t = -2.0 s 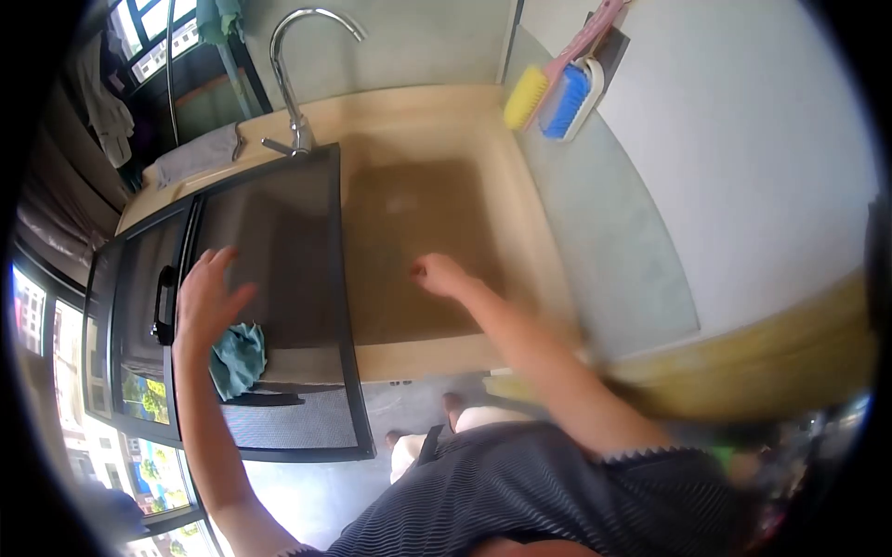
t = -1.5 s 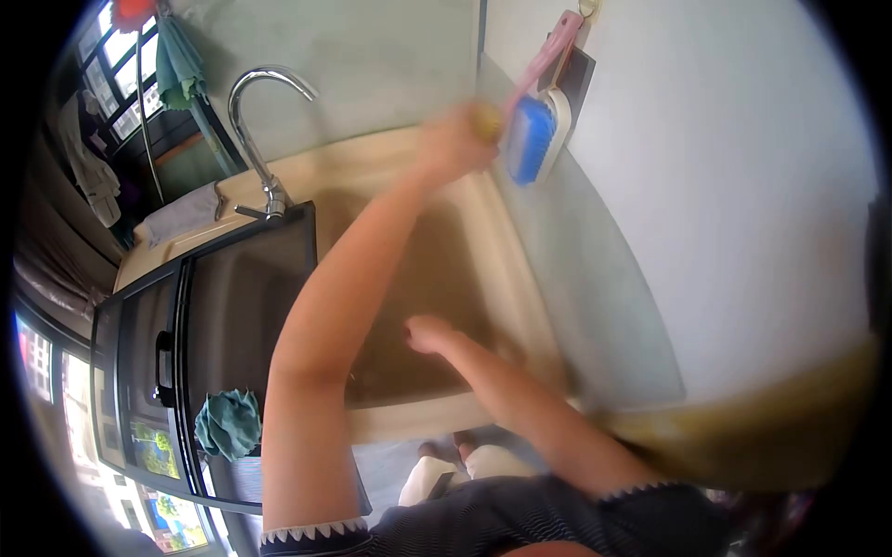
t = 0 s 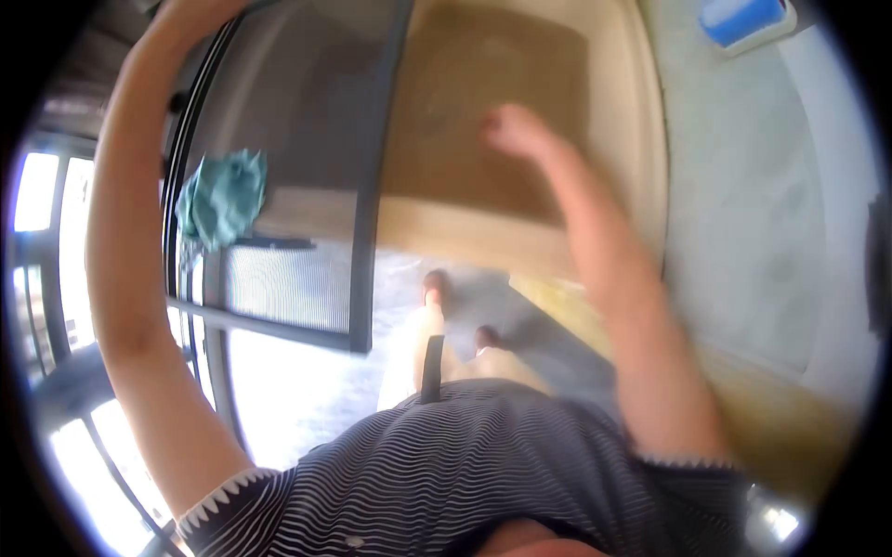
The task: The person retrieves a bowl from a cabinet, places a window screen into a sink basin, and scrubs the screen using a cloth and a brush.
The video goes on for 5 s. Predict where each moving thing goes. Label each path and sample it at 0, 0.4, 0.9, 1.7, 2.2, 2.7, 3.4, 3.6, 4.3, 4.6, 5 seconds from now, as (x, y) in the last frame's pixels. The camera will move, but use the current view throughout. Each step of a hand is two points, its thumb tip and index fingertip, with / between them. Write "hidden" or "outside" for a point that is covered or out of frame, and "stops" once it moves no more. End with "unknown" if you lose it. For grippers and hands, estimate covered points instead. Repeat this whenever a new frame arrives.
translucent white plastic bowl: hidden hidden hidden (457, 242) (489, 212) (420, 303) (265, 405) (239, 429) (69, 300) (86, 87) outside
cream cabinet door: hidden (446, 286) (433, 275) (457, 330) (469, 320) (446, 341) (352, 358) (352, 358) hidden hidden hidden

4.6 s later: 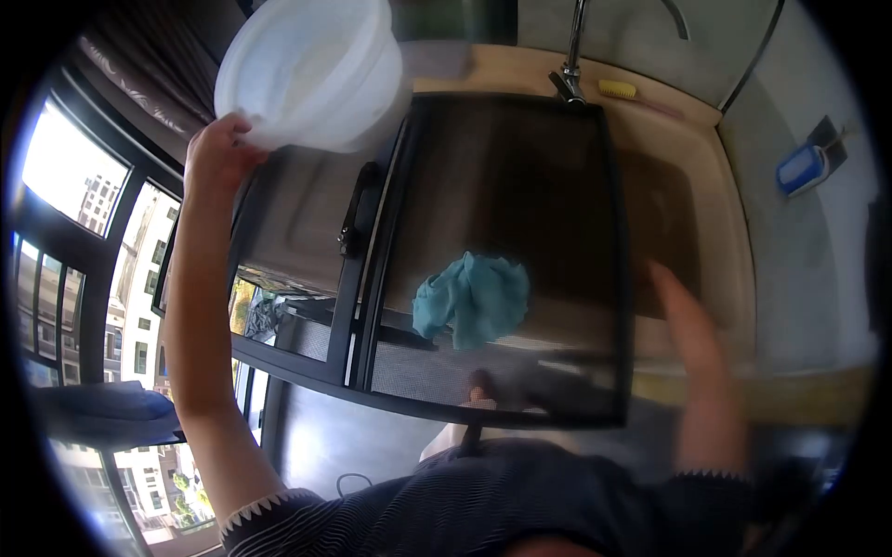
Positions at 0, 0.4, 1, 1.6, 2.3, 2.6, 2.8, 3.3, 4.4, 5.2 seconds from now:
black-framed window screen: (404, 244) (404, 244) (404, 244) (396, 253) (382, 248) (387, 237) (387, 240) (388, 248) (349, 206) outside
teal cloth: (471, 299) (471, 299) (471, 299) (471, 299) (471, 299) (471, 299) (471, 299) (597, 189) (666, 226) (677, 225)
translucent white plastic bowl: (314, 72) (441, 33) (432, 48) (393, 48) stops
left hand: (243, 123)/(249, 117) (403, 33)/(393, 33) (391, 50)/(391, 48) (350, 125)/(343, 117) (227, 330)/(234, 322) (221, 326)/(228, 318) (223, 332)/(229, 323) (227, 351)/(231, 344) unknown
right hand: (626, 260)/(627, 259) (638, 258)/(639, 261) (638, 259)/(640, 252) (622, 198)/(612, 202) (605, 215)/(608, 212) (603, 202)/(616, 179) (494, 278)/(483, 220) (591, 187)/(606, 185) (667, 236)/(663, 231) (669, 229)/(657, 229)

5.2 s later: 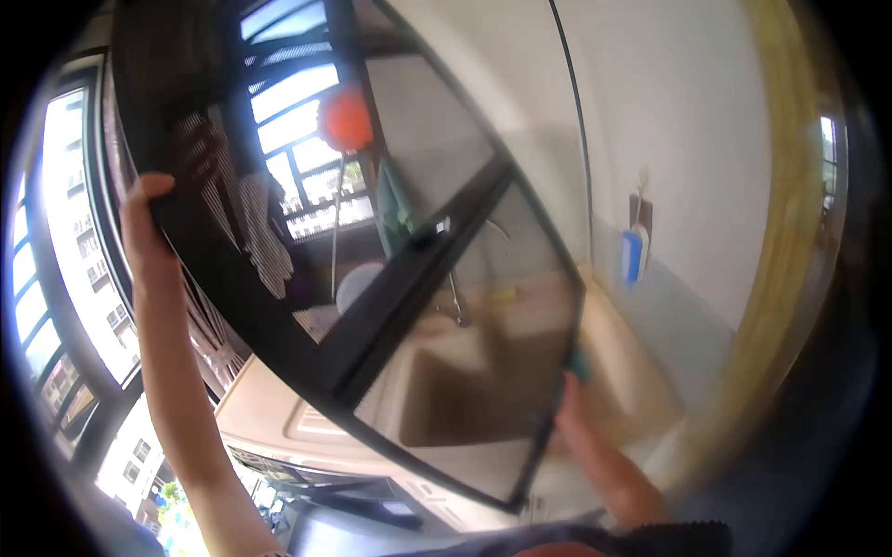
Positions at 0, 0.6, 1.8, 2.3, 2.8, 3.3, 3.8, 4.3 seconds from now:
black-framed window screen: (355, 209) (421, 258) (422, 310) (430, 314) (435, 325) (440, 336) (436, 320) (434, 323)
teal cloth: (576, 366) (519, 365) (535, 404) (503, 315) (556, 373) (527, 353) (550, 307) (540, 363)
left hand: (157, 186)/(166, 168) (306, 134)/(320, 100) (330, 237)/(341, 227) (314, 241)/(324, 229) unknown
right hand: (565, 371)/(559, 376) (519, 351)/(516, 353) (545, 399)/(547, 398) (504, 311)/(510, 304) (554, 377)/(560, 373) (532, 351)/(538, 346) (550, 297)/(559, 290) (543, 350)/(544, 350)

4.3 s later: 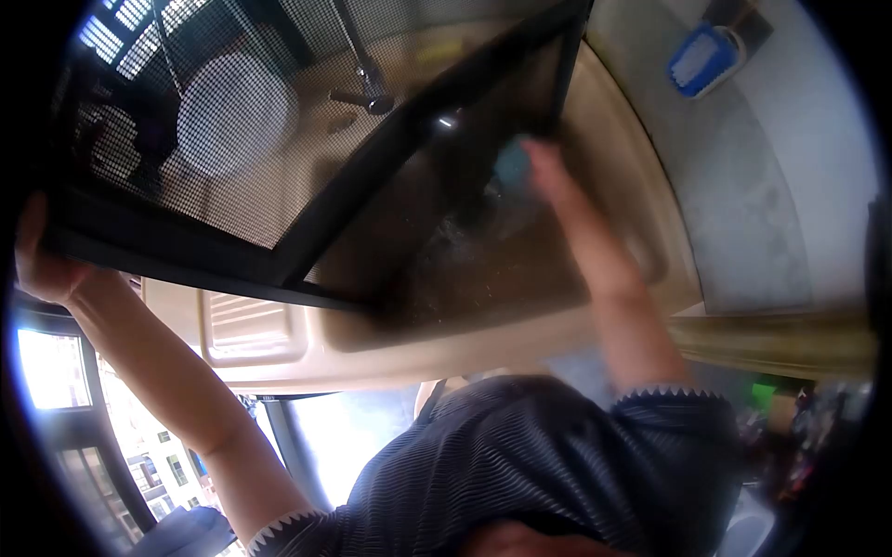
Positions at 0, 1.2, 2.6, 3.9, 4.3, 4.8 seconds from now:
black-framed window screen: (321, 153) (294, 151) (356, 182) (199, 196) (212, 218) (258, 167)
teal cloth: (513, 164) (546, 54) (563, 51) (145, 208) (397, 172) (504, 159)
right hand: (518, 145)/(518, 143) (559, 26)/(566, 20) (563, 26)/(557, 24) (171, 251)/(152, 246) (400, 196)/(399, 183) (528, 130)/(524, 127)

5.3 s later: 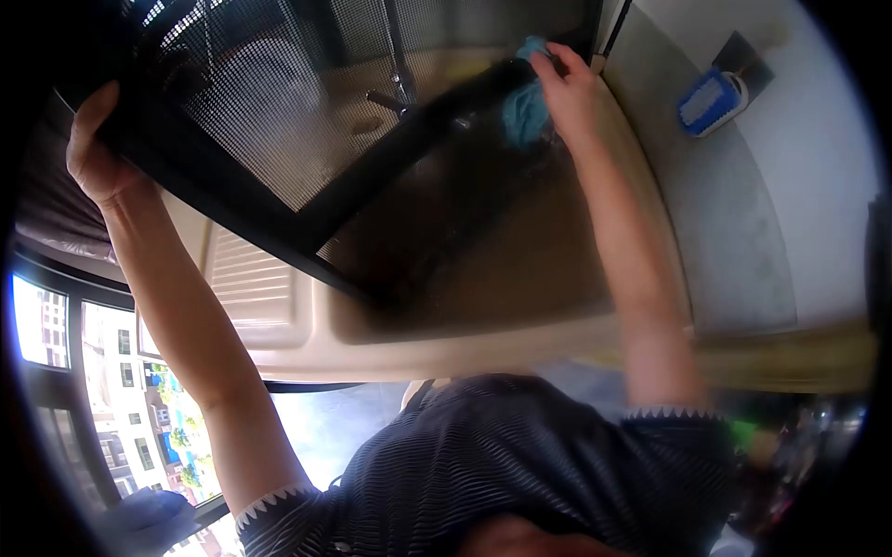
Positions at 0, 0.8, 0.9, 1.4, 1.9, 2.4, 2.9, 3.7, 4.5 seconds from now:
black-framed window screen: (348, 132) (359, 128) (370, 115) (398, 88) outside outside (416, 198) (414, 182) (456, 172)
teal cloth: (527, 102) (539, 225) (539, 225) (539, 225) (539, 225) (539, 225) (539, 225) (562, 60) (539, 235)
left hand: (97, 109)/(111, 61) (81, 146)/(96, 81) (80, 141)/(105, 70) (76, 152)/(98, 104) (79, 155)/(100, 79) unknown
right hand: (534, 54)/(539, 50) (538, 131)/(525, 141) (527, 98)/(506, 114) (535, 38)/(508, 54) outside unknown

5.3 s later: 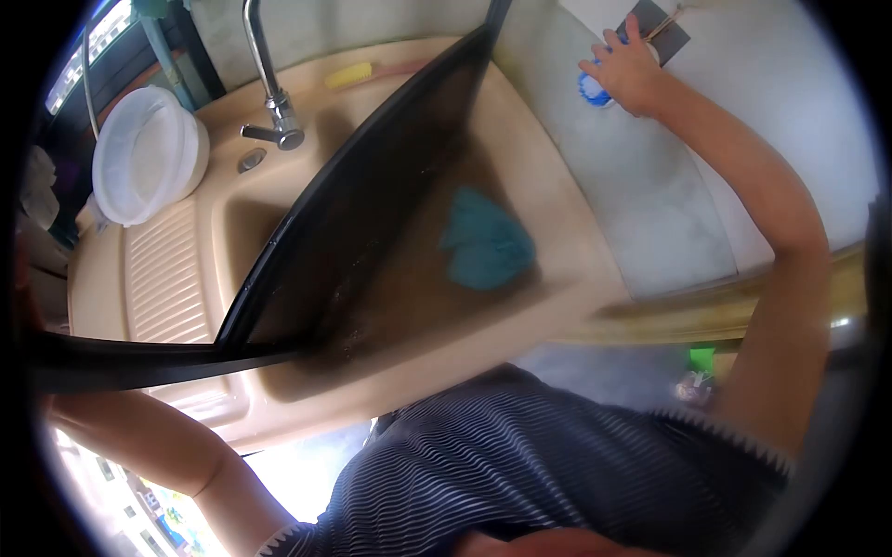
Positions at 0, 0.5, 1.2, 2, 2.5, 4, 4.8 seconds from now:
black-framed window screen: (341, 188) (308, 200) (286, 249) (233, 361) (359, 233) (357, 186) (344, 211)
blue and white scrub brush: (608, 81) (506, 162) (409, 249) (329, 147) (475, 60) (445, 162) (428, 147)
right hand: (630, 88)/(592, 62) outside (428, 270)/(413, 247) (328, 192)/(318, 145) (475, 55)/(503, 40) (450, 146)/(456, 145) (439, 126)/(439, 123)

